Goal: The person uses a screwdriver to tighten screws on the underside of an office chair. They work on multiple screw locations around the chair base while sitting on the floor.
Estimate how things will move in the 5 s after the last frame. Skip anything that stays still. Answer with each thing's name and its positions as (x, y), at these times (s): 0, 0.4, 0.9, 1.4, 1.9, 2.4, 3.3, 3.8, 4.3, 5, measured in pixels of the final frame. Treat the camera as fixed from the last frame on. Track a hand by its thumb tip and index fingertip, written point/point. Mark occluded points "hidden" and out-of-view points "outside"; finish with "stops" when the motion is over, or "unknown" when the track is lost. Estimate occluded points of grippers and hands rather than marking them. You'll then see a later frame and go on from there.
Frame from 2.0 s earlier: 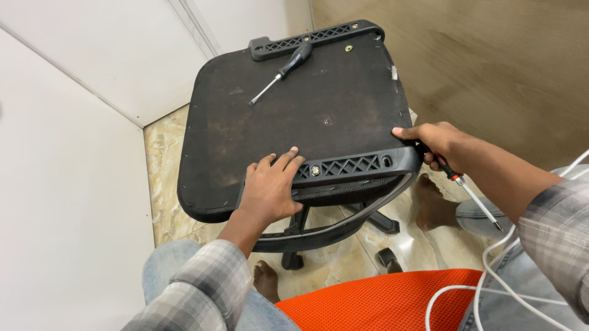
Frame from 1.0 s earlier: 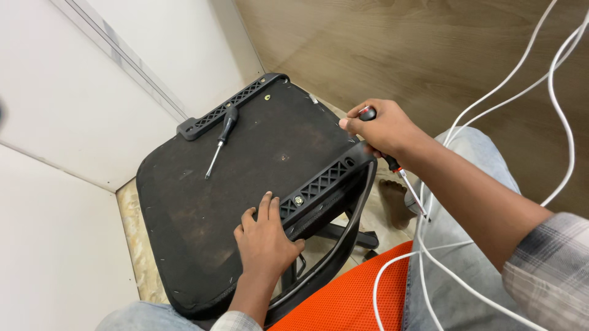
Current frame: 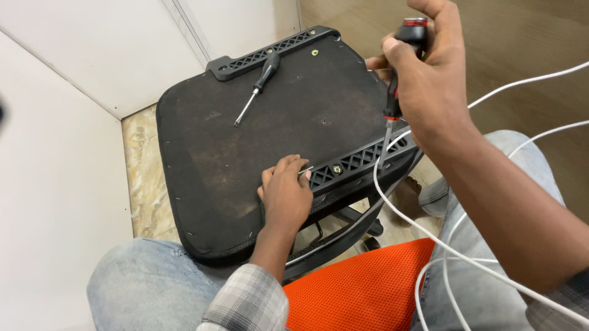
red and black screwdriver: (394, 103) (409, 68) (347, 124) (348, 132) (330, 124) (311, 119) (329, 127) (328, 126) (320, 123) (333, 128)
left hand: (309, 175)/(307, 162) (309, 170)/(311, 165) (332, 177)/(329, 164) (339, 170)/(336, 166) (338, 173)/(330, 165) (332, 173)/(327, 165) (342, 149)/(334, 125) (339, 140)/(335, 123) (334, 137)/(329, 124) (325, 185)/(313, 151)
right hand: (390, 42)/(404, 7) outside/(391, 11) (335, 91)/(347, 72) (337, 107)/(349, 86) (321, 131)/(306, 89) (317, 151)/(278, 104) (328, 130)/(301, 97) (326, 136)/(298, 86) (329, 132)/(298, 83) (323, 136)/(308, 93)

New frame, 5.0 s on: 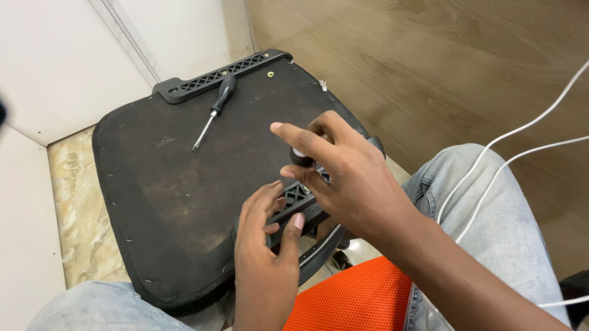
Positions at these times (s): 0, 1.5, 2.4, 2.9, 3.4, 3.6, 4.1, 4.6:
red and black screwdriver: (302, 160) (313, 157) (314, 158) (314, 159) (319, 159) (321, 159) (326, 175) (324, 172)
left hand: (298, 217)/(282, 182) (285, 204)/(296, 191) (259, 217)/(266, 210) (264, 218)/(272, 214) (249, 211)/(257, 206) stops
right hand: (292, 169)/(274, 127) (351, 197)/(311, 174) (309, 163)/(338, 154) (303, 164)/(313, 156) (334, 178)/(321, 166) (344, 178)/(323, 169) (313, 185)/(331, 166) (343, 168)/(325, 162)

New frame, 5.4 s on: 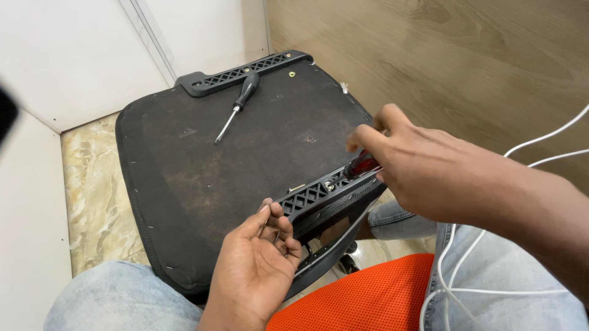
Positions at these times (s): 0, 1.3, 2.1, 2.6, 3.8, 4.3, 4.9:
red and black screwdriver: (359, 166) (366, 168) (363, 170) (355, 158) (349, 164) (358, 160) (353, 156)
left hand: (266, 208)/(274, 202) (270, 206)/(280, 201) (276, 210)/(286, 206) (275, 209)/(284, 207) (271, 209)/(281, 204) (270, 209)/(278, 203) (268, 206)/(278, 200)
right hand: (377, 165)/(360, 149) (367, 174)/(384, 161) (370, 185)/(384, 165) (377, 162)/(362, 147) (365, 171)/(351, 166) (358, 162)/(367, 139) (353, 135)/(378, 150)

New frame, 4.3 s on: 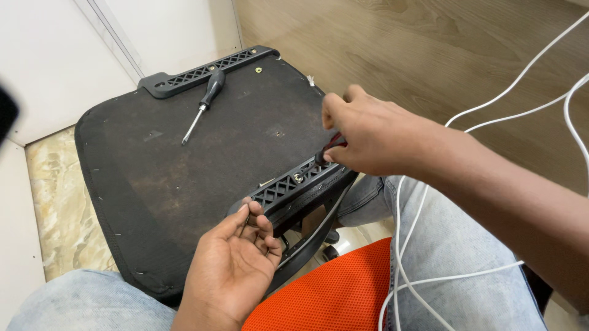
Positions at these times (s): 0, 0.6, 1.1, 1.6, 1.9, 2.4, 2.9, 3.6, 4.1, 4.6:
red and black screwdriver: (327, 154) (322, 150) (317, 145) (309, 154) (314, 149) (325, 157) (291, 159) (271, 173) (259, 171) (259, 171)
brass screw: (267, 182) (267, 182) (267, 182) (267, 182) (267, 182) (267, 182) (267, 182) (277, 191) (321, 182) (373, 134)
brass screw with washer: (298, 178) (300, 179) (298, 178) (299, 181) (299, 185) (306, 189) (306, 189) (306, 189) hidden hidden
left hand: (243, 208)/(251, 201) (240, 204)/(250, 198) (239, 205)/(250, 197) (235, 205)/(245, 197) (238, 207)/(246, 200) (230, 207)/(236, 197) (273, 198)/(270, 192) (265, 192)/(265, 196) (311, 179)/(309, 185) (344, 179)/(325, 150)
right hand: (326, 155)/(334, 133) (318, 129)/(344, 142) (328, 140)/(324, 130) (312, 143)/(335, 137) (317, 134)/(343, 137) (321, 130)/(348, 142) (314, 151)/(309, 137) (314, 178)/(308, 164) (314, 193)/(308, 178) (376, 136)/(374, 139)

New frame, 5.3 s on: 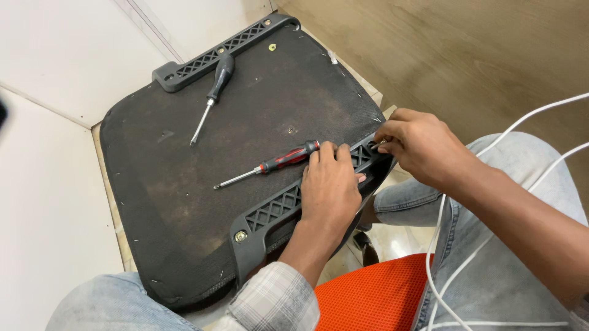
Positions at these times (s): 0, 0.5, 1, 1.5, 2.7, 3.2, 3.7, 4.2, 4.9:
right hand: (382, 146)/(377, 138) (366, 149)/(375, 142) (384, 152)/(370, 145) (377, 152)/(375, 143) (376, 146)/(373, 141) (371, 144)/(373, 143) (379, 153)/(370, 152) (378, 184)/(390, 113) (375, 168)/(380, 121)

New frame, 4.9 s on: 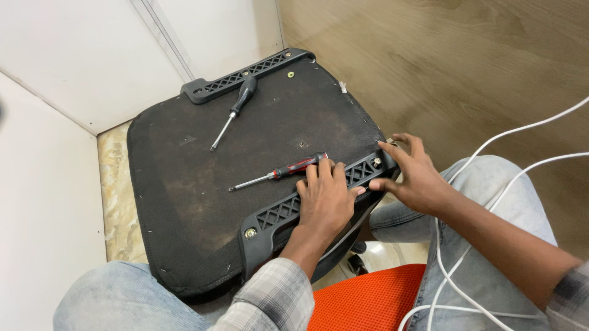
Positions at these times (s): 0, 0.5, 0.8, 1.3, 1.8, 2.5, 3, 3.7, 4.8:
red and black screwdriver: (280, 173) (280, 173) (280, 173) (280, 173) (291, 168) (418, 104) (414, 100) (404, 98) (391, 99)
brass screw: (377, 162) hidden hidden hidden (385, 163) (364, 159) hidden hidden hidden
left hand: (362, 190)/(340, 167) (363, 192)/(342, 170) (363, 193)/(340, 171) (341, 187)/(340, 171) (301, 173)/(296, 164) (366, 158)/(358, 142) (367, 158)/(364, 151) (367, 157)/(363, 151) (369, 162)/(363, 155)
right hand: (373, 183)/(381, 142) (374, 165)/(382, 164) (370, 167)/(381, 165) (384, 166)/(401, 166) (383, 153)/(400, 155) (428, 98)/(450, 74) (400, 102)/(419, 70) (394, 96)/(413, 62) (388, 99)/(377, 65)

